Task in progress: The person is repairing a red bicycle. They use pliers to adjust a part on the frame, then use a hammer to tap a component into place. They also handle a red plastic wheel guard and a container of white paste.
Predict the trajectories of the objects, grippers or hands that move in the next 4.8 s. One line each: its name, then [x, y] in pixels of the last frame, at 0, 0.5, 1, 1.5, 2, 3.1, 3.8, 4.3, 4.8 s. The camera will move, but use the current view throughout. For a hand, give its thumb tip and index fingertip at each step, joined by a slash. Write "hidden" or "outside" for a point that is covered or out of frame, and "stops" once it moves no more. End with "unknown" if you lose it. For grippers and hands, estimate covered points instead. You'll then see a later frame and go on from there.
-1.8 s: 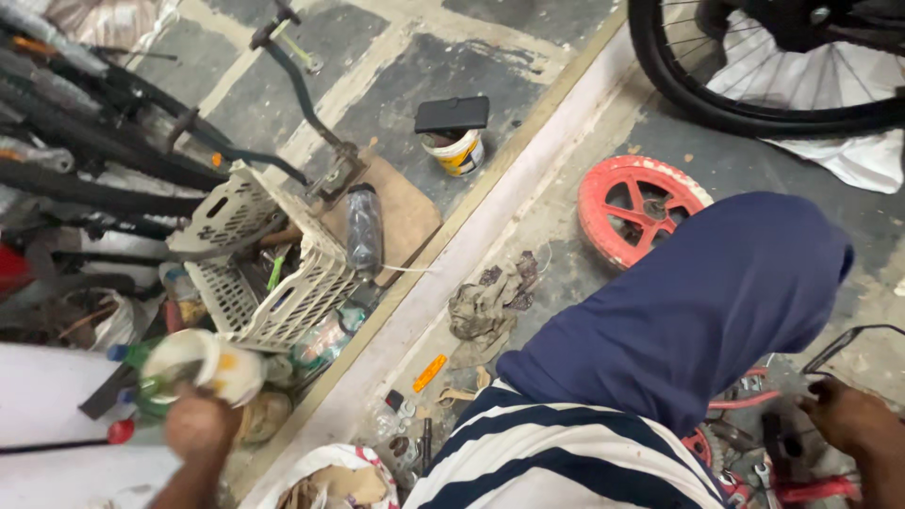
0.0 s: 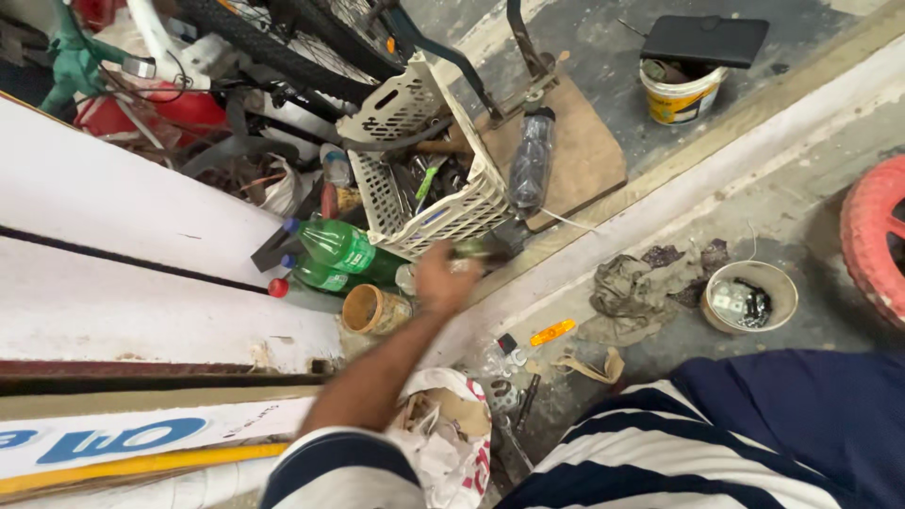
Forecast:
white plastic tub with yellow label: [749, 297] [749, 297] [749, 297] [781, 275] hidden outside outside outside outside
left hand: [477, 258]/[456, 247] [351, 295]/[326, 308] [629, 273]/[617, 265] [748, 270]/[749, 254] unknown

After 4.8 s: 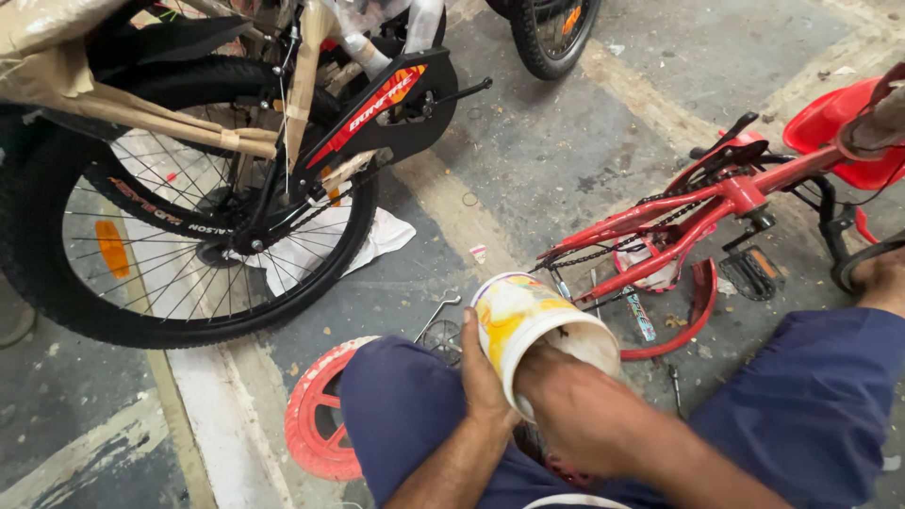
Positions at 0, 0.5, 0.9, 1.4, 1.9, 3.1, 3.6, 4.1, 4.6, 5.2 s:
white plastic tub with yellow label: [543, 339] [534, 336] [546, 344] [531, 340] [570, 350] [552, 355] [564, 356] [577, 360] [584, 363] [592, 370]
left hand: [465, 313]/[517, 294] [453, 310]/[513, 283] [468, 307]/[525, 288] [465, 301]/[523, 286] [494, 308]/[545, 301] [477, 304]/[527, 298] [496, 305]/[545, 301] [511, 308]/[557, 309] [517, 309]/[558, 312] [524, 313]/[559, 316]
right hand: [545, 408]/[515, 369] [584, 385]/[609, 323] [586, 377]/[599, 318] [562, 413]/[560, 363] [576, 402]/[546, 372] [598, 385]/[616, 351] [578, 433]/[577, 422] [582, 422]/[561, 394] [552, 377]/[538, 347] [551, 386]/[535, 346]

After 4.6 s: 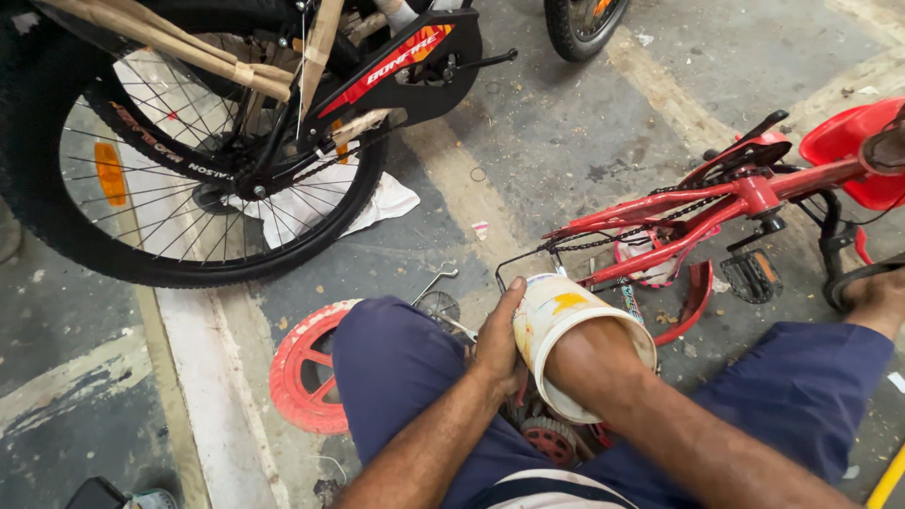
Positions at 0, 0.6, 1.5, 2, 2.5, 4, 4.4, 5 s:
white plastic tub with yellow label: [577, 342] [584, 350] [624, 335] [288, 383] outside hidden hidden hidden
left hand: [518, 282]/[558, 290] [525, 286]/[558, 294] [566, 329]/[538, 295] [222, 417]/[204, 385] outside [581, 350]/[589, 356] [553, 340]/[567, 352] [552, 334]/[563, 338]
right hand: [545, 351]/[535, 321] [542, 360]/[532, 320] [644, 324]/[642, 306] unknown

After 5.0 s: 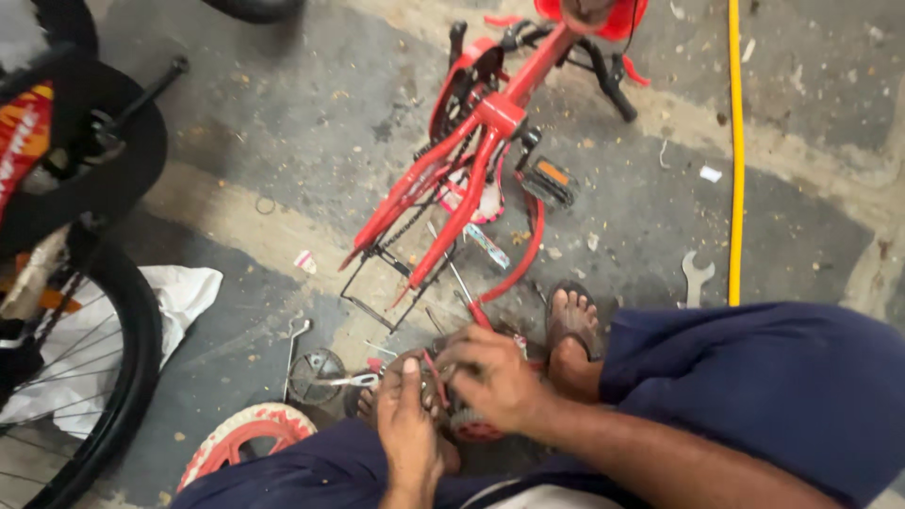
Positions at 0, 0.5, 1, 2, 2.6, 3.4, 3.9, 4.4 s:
red plastic wheel guard: [522, 263] [527, 252] [532, 298] [396, 347] [406, 316] [378, 337] [397, 319] [439, 385]
left hand: [409, 365]/[424, 357] [449, 364]/[460, 376] [499, 356]/[492, 352] [258, 327]/[348, 281] [343, 308]/[400, 274] [299, 305]/[361, 283] [297, 301]/[326, 278] [428, 352]/[439, 327]
right hand: [463, 369]/[450, 361] [500, 257]/[526, 269] [548, 314]/[561, 312] [468, 376]/[488, 339] [458, 366]/[489, 330] [458, 385]/[481, 359] [469, 378]/[494, 330] [512, 349]/[498, 338]

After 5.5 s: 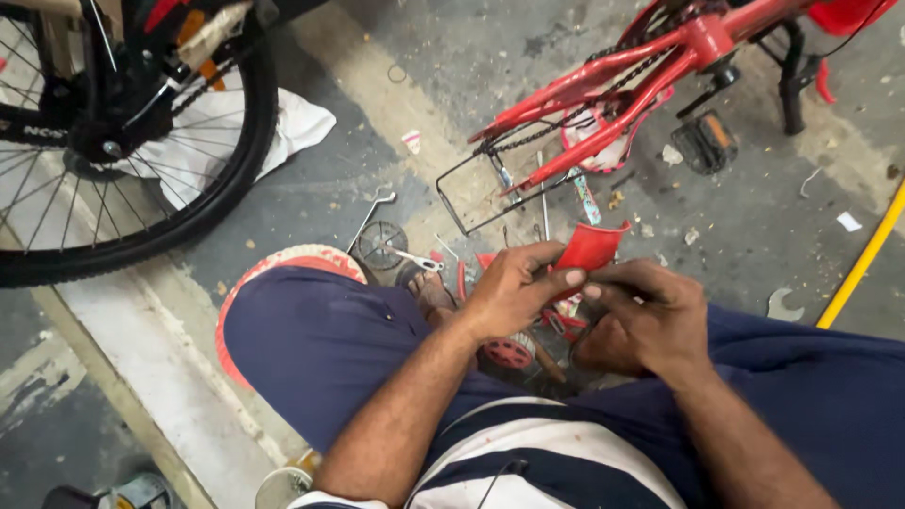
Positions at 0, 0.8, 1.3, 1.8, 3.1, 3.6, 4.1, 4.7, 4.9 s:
red plastic wheel guard: [580, 257] [475, 284] [485, 311] [460, 284] [417, 350] [393, 352] [400, 343] [441, 386] [431, 380]
black U-shaped wire stay: hidden hidden hidden hidden hidden [462, 355] [453, 385] [463, 363] [456, 364]
left hand: [579, 276]/[587, 265] [486, 317]/[487, 294] [487, 337]/[500, 308] [458, 311]/[481, 272] [425, 445]/[425, 419] [393, 457]/[411, 429] [392, 455]/[390, 438] [405, 474]/[406, 450] [399, 469]/[396, 456]
right hand: [595, 292]/[598, 277] [531, 318]/[526, 306] [522, 305]/[524, 292] [502, 297]/[499, 279] [547, 212]/[461, 237] [447, 314]/[421, 343] [405, 366]/[378, 353] [359, 366]/[354, 423] [416, 360]/[402, 353]

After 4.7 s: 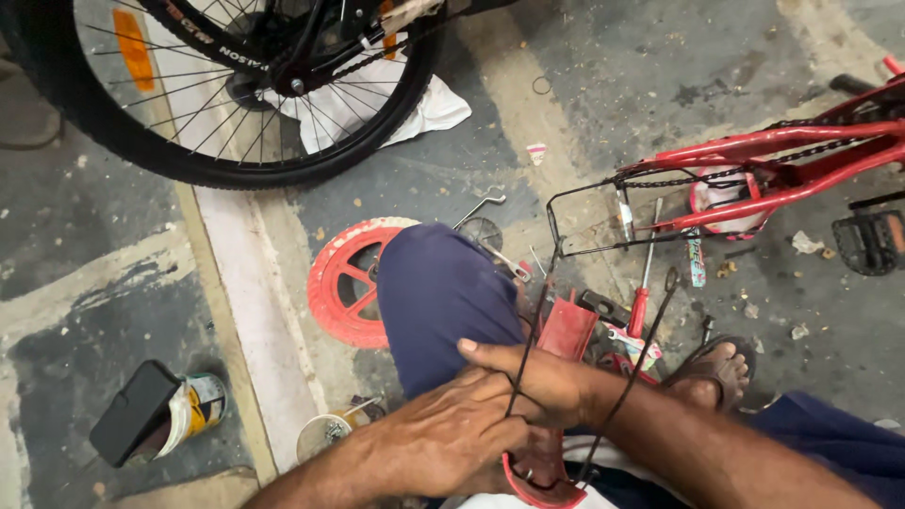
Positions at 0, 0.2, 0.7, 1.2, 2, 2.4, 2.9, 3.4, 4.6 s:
red plastic wheel guard: [552, 396] [540, 387] [532, 362] [528, 364] [527, 354] [529, 353] [527, 351] [529, 349] [545, 344]
black U-shaped wire stay: [580, 382] [570, 381] [592, 393] [594, 400] [598, 378] [600, 376] [597, 371] [597, 366] [568, 278]
left hand: [510, 465]/[513, 444] [500, 459]/[500, 446] [492, 446]/[506, 422] [488, 451]/[495, 432] [487, 439]/[494, 423] [486, 438]/[493, 420] [486, 435]/[494, 418] [489, 431]/[496, 413] [503, 395]/[503, 335]
right hand: [470, 350]/[447, 400] [524, 363]/[505, 351] [582, 460]/[568, 469] [592, 430]/[568, 403] [525, 438]/[524, 435] [521, 439]/[529, 426] [523, 439]/[537, 416] [520, 435]/[532, 411] [531, 413]/[521, 321]

